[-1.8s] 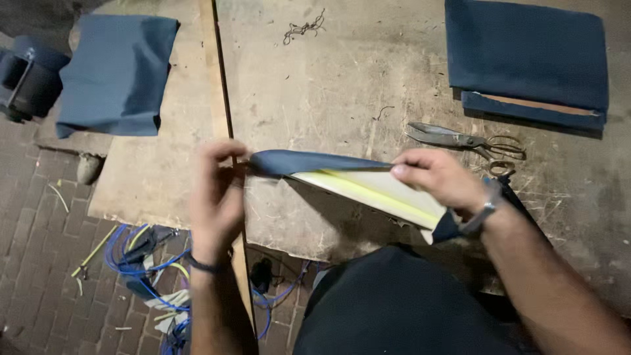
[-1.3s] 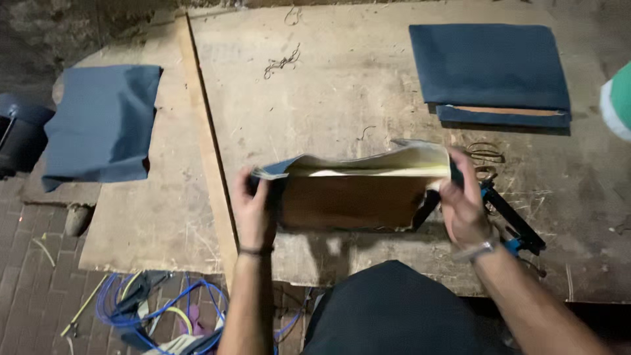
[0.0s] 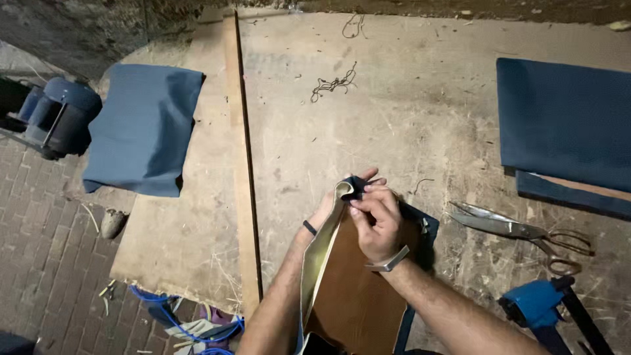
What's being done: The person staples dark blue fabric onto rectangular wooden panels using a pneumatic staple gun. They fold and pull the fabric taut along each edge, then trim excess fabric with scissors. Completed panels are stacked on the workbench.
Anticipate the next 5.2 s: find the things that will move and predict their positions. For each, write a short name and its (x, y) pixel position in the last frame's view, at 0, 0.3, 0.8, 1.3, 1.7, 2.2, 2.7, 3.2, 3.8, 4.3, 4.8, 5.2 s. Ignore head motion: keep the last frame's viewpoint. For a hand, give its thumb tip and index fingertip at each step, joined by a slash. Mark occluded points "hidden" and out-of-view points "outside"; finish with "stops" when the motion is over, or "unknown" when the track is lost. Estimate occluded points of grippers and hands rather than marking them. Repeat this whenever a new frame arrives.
wooden panel partly wrapped in blue fabric: (363, 276) (363, 277) (356, 272) (358, 280) (356, 283) (355, 285) (347, 272) (326, 258) (326, 258) (326, 258) (326, 258) (374, 244)
blue pneumatic staple gun: (547, 314) (547, 314) (536, 317) (447, 246) (408, 203) (408, 203) (454, 233) (505, 293) (595, 348) (600, 305) (559, 297) (504, 321)
left hand: (349, 178)/(374, 170) (360, 187)/(369, 177) (360, 202)/(366, 174) (363, 203)/(352, 179) (361, 209)/(358, 179) (360, 210)/(358, 177) (338, 199)/(323, 174) (452, 315)/(438, 251) outside (512, 284)/(525, 304) (399, 262)/(393, 258) (315, 261)/(298, 256)
right hand: (355, 211)/(357, 208) (362, 220)/(362, 215) (511, 348)/(561, 312) (434, 267)/(443, 239) (408, 228)/(411, 208) (409, 225)/(414, 208) (440, 244)/(426, 229) (491, 291)/(466, 263) (594, 326)/(586, 341) (584, 304)/(585, 322) (538, 301)/(549, 284) (494, 321)/(496, 288)

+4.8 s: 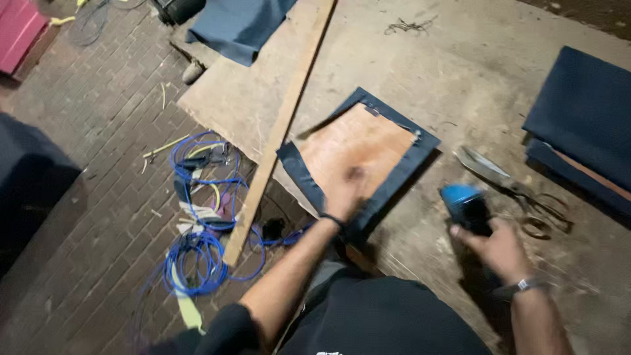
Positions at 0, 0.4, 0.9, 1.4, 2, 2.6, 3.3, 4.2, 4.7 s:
wooden panel partly wrapped in blue fabric: (357, 160) (351, 162) (335, 161) (331, 144) (341, 131) (344, 131) (324, 133) (327, 126) (328, 129)
blue pneumatic staple gun: (473, 222) (422, 226) (340, 211) (340, 211) (340, 211) (340, 211) (384, 194) (272, 158) (351, 163)
left hand: (363, 173)/(361, 174) (298, 159)/(286, 156) (299, 138)/(303, 113) (285, 136)/(290, 120) (288, 128)/(285, 107) (297, 136)/(306, 109) (282, 149)/(286, 116) (282, 151)/(288, 109) (292, 159)/(293, 118)
right hand: (459, 232)/(475, 230) (419, 240)/(431, 215) (311, 128)/(283, 100) (305, 140)/(290, 138) (292, 121)/(292, 137) (318, 162)/(319, 167) (383, 212)/(412, 194) (306, 183)/(320, 182) (360, 191)/(378, 185)

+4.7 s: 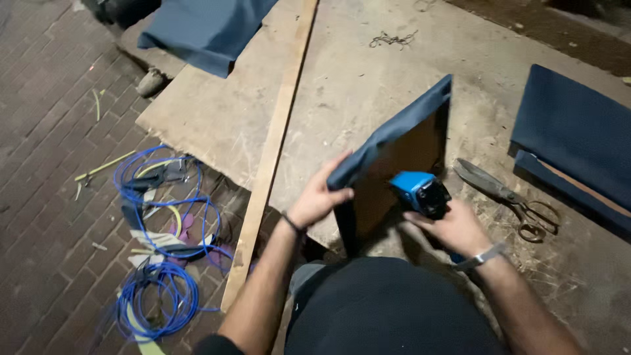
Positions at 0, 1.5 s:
wooden panel partly wrapped in blue fabric: (392, 166) (379, 186)
blue pneumatic staple gun: (426, 202) (450, 229)
left hand: (352, 196)/(351, 152) (383, 149)/(385, 116)
right hand: (412, 224)/(423, 216) (432, 233)/(456, 217)

